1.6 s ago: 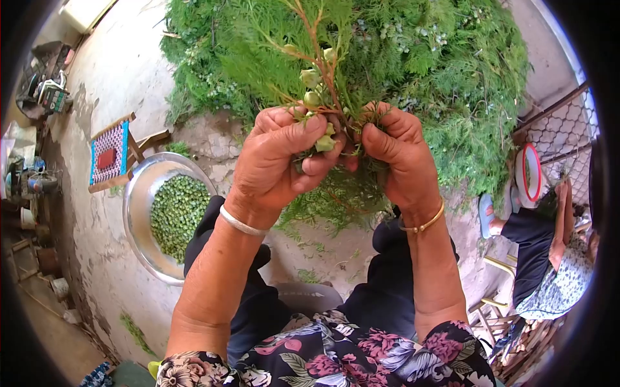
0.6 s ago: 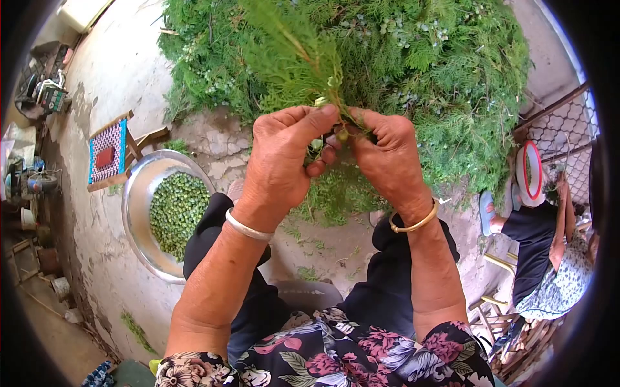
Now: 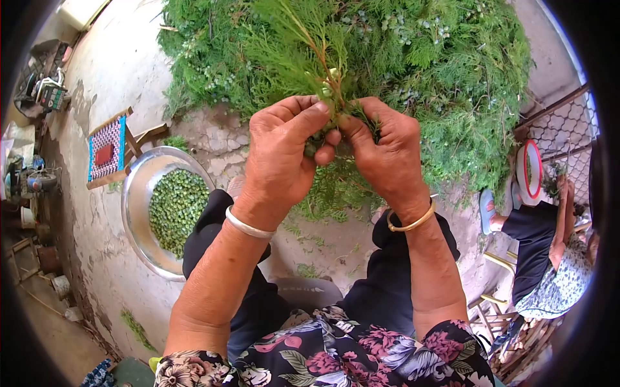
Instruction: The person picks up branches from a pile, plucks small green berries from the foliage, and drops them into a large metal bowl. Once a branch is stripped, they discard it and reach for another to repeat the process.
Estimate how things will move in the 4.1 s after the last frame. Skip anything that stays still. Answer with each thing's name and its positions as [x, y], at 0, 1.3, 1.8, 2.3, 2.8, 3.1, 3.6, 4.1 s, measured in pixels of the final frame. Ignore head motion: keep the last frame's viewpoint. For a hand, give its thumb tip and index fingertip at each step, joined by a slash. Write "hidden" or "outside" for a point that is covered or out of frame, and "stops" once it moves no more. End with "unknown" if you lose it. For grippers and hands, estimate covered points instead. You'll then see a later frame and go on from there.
leafy cypress branch with green berries: [339, 108] [344, 155] [370, 154] [348, 156] [354, 137] [339, 146] [375, 128] outside
handful of small green berries: [314, 145] [314, 144] [308, 121] [274, 117] [243, 114] [123, 160] hidden hidden
left hand: [325, 103]/[328, 105] [329, 93]/[329, 107] [296, 88]/[320, 92] [336, 115]/[333, 117] [233, 83]/[254, 83] [117, 132]/[124, 130] [109, 247]/[118, 248] [158, 338]/[164, 337]
right hand: [344, 120]/[349, 119] [347, 120]/[353, 144] [387, 95]/[375, 107] [351, 111]/[357, 136] [381, 93]/[372, 101] [386, 94]/[372, 101] [436, 128]/[415, 120] outside

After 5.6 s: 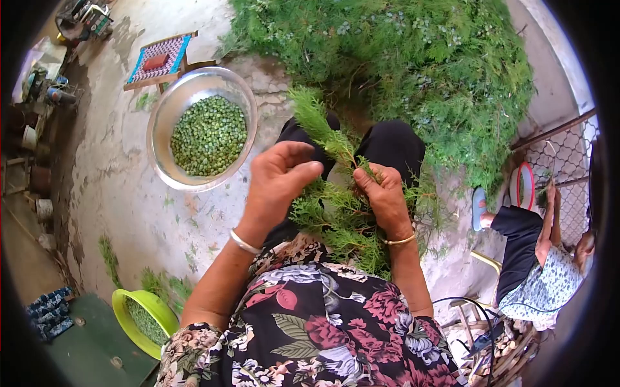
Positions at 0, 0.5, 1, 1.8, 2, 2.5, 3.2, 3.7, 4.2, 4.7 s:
leafy cypress branch with green berries: [347, 189] [350, 176] [354, 175] [358, 171] [351, 174] [358, 170] [353, 170] [368, 172] [361, 168] [374, 167]
left hand: [317, 167]/[312, 155] [253, 129]/[256, 134] [344, 210]/[342, 201] [350, 179]/[349, 175] [333, 171]/[335, 164] [336, 167]/[341, 166] [348, 170]/[339, 181] [324, 163]/[330, 166] [348, 183]/[353, 174] [256, 155]/[261, 150]
right hand: [356, 169]/[362, 188] [365, 163]/[366, 180] [363, 159]/[366, 171] [374, 152]/[368, 166] [362, 159]/[359, 174] [367, 156]/[367, 169] [361, 162]/[366, 173] [386, 151]/[379, 164] [371, 157]/[370, 171] [392, 150]/[386, 163]

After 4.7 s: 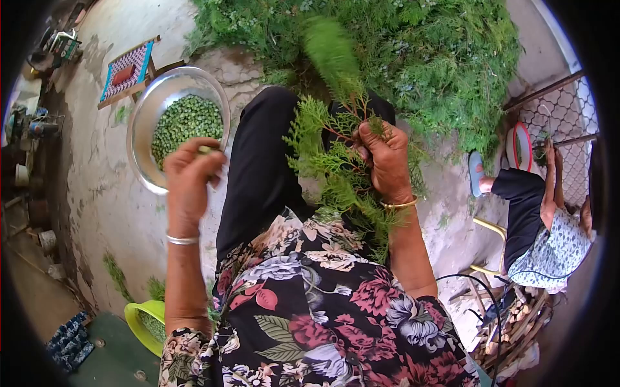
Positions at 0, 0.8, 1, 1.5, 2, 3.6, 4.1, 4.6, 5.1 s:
leafy cypress branch with green berries: [344, 145] [321, 148] [325, 148] [320, 147] [349, 62] hidden hidden hidden hidden
left hand: [213, 153]/[219, 146] [322, 197]/[333, 178] [306, 192]/[327, 176] [240, 136]/[262, 134] [226, 105]/[258, 106] [283, 158]/[290, 155] [323, 61]/[322, 64] [329, 60]/[319, 64] [345, 82]/[341, 88]
right hand: [362, 123]/[358, 138] [311, 113]/[322, 96] [336, 128]/[340, 95] [447, 143]/[451, 121] [422, 146]/[418, 150] [275, 130]/[272, 110] [333, 47]/[335, 45] [329, 45]/[337, 41] [365, 37]/[367, 39]

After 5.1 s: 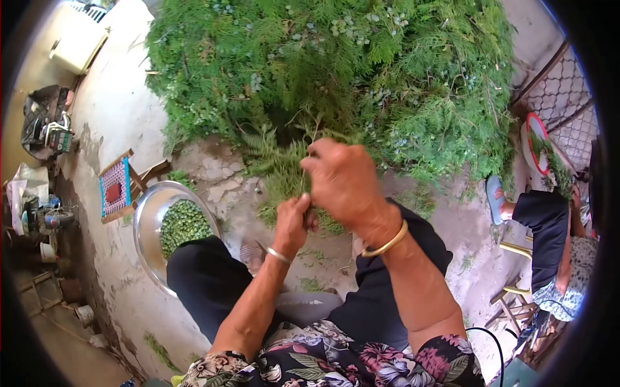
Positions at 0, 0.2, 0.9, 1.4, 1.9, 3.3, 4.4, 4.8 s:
thin sparse cypress branch: [289, 164] [279, 187] [305, 219] [300, 236] [267, 269] [273, 309] [289, 304] [287, 301]
left hand: [314, 198]/[313, 201] [283, 224]/[292, 234] [302, 292]/[298, 287] [249, 279]/[243, 264] [191, 275]/[195, 242] [220, 289]/[216, 288] [172, 297]/[179, 292] [243, 310]/[250, 293]
right hand: [308, 167]/[314, 165] [313, 167]/[330, 170] [301, 210]/[284, 205] [304, 242]/[285, 239] [292, 273]/[284, 269] [260, 314]/[260, 308] [299, 306]/[274, 308] [299, 307]/[277, 309]

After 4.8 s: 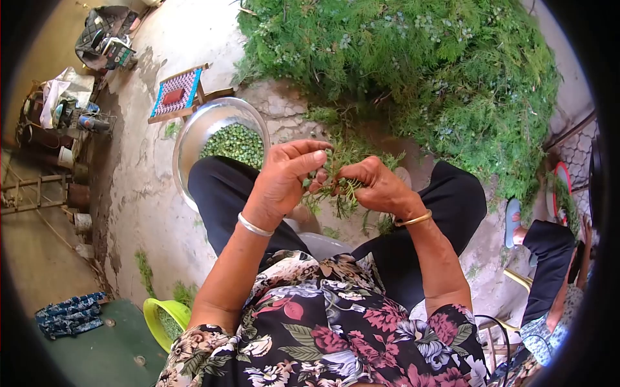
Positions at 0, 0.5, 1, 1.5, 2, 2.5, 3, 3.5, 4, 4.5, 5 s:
thin sparse cypress branch: [347, 179] [348, 180] [354, 183] [356, 175] [371, 155] [378, 159] [363, 172] [397, 181] [403, 186] [412, 193] [406, 194]
left hand: [320, 154]/[328, 147] [285, 142]/[287, 136] [336, 179]/[339, 169] [313, 160]/[314, 157] [178, 133]/[170, 110] [354, 194]/[355, 189] [331, 163]/[334, 171] [254, 159]/[260, 154] [330, 161]/[332, 157] [362, 169]/[363, 176] [376, 176]/[377, 178]
right hand: [355, 190]/[335, 185] [357, 186]/[345, 182] [349, 183]/[354, 180] [354, 172]/[353, 171] [376, 127]/[368, 135] [394, 113]/[385, 117] [346, 172]/[358, 166] [437, 100]/[430, 121] [439, 104]/[430, 126] [460, 106]/[455, 124] [441, 109]/[435, 131]

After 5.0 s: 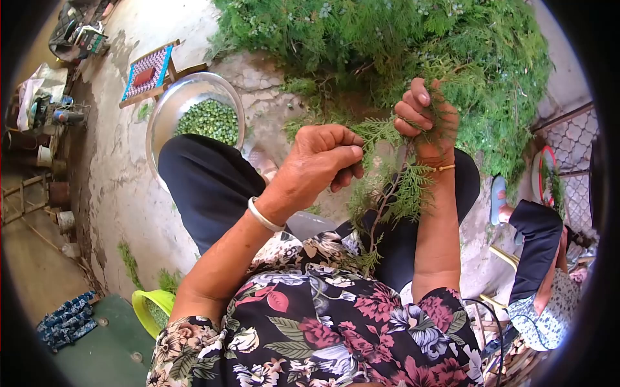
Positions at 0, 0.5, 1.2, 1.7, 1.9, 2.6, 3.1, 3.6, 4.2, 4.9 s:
thin sparse cypress branch: [397, 169] [399, 173] [408, 172] [407, 164] [394, 156] [363, 145] [407, 157] [402, 125] [338, 103] [347, 99]
left hand: [362, 149]/[363, 151] [337, 174]/[335, 178] [353, 145]/[351, 148] [320, 123]/[318, 113] [329, 124]/[327, 120] [327, 99]/[324, 97] [176, 86]/[164, 75] [369, 165]/[364, 129] [306, 147]/[312, 149] [319, 149]/[322, 154]
right hand: [436, 77]/[430, 101] [448, 75]/[439, 92] [459, 83]/[453, 103] [443, 80]/[433, 102] [393, 101]/[384, 101] [342, 120]/[346, 128] [466, 94]/[455, 115] [441, 68]/[420, 72] [408, 76]/[396, 84] [362, 100]/[353, 98]

